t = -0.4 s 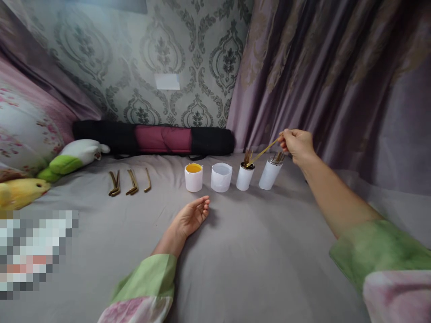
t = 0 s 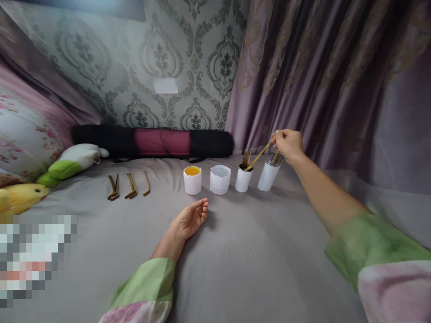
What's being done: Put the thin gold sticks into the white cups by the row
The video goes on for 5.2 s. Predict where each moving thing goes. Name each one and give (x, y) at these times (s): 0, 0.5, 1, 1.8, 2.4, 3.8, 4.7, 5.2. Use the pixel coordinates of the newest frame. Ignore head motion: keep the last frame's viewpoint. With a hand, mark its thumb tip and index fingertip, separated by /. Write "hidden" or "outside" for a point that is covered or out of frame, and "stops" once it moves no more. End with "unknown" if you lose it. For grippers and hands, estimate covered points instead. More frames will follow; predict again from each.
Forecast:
thin gold stick with bent end: (261, 154) (258, 157) (252, 161) (250, 163) (250, 164) hidden hidden hidden
left hand: (204, 203)/(206, 200) (204, 202)/(206, 200) (204, 202)/(206, 200) (204, 202)/(205, 200) (204, 202)/(205, 200) (203, 201)/(205, 199) (201, 200)/(203, 199) (191, 194)/(191, 193)
right hand: (276, 131)/(271, 136) (268, 139)/(263, 143) (260, 146)/(256, 150) (255, 153)/(252, 157) (253, 156)/(250, 162) (255, 161)/(251, 166) (222, 193)/(223, 204) (224, 194)/(223, 204)

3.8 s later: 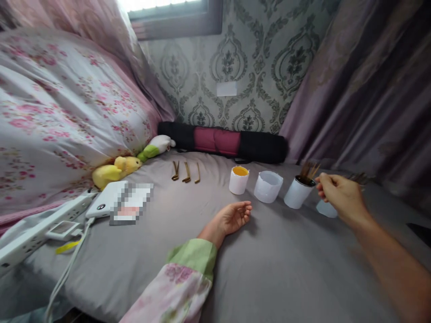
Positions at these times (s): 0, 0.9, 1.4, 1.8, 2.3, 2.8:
left hand: (247, 204)/(249, 203) (246, 202)/(248, 202) (236, 193)/(236, 193) (221, 185)/(221, 185) (207, 184)/(206, 183) (198, 181)/(199, 180)
right hand: (321, 177)/(314, 181) (270, 202)/(267, 215) stops

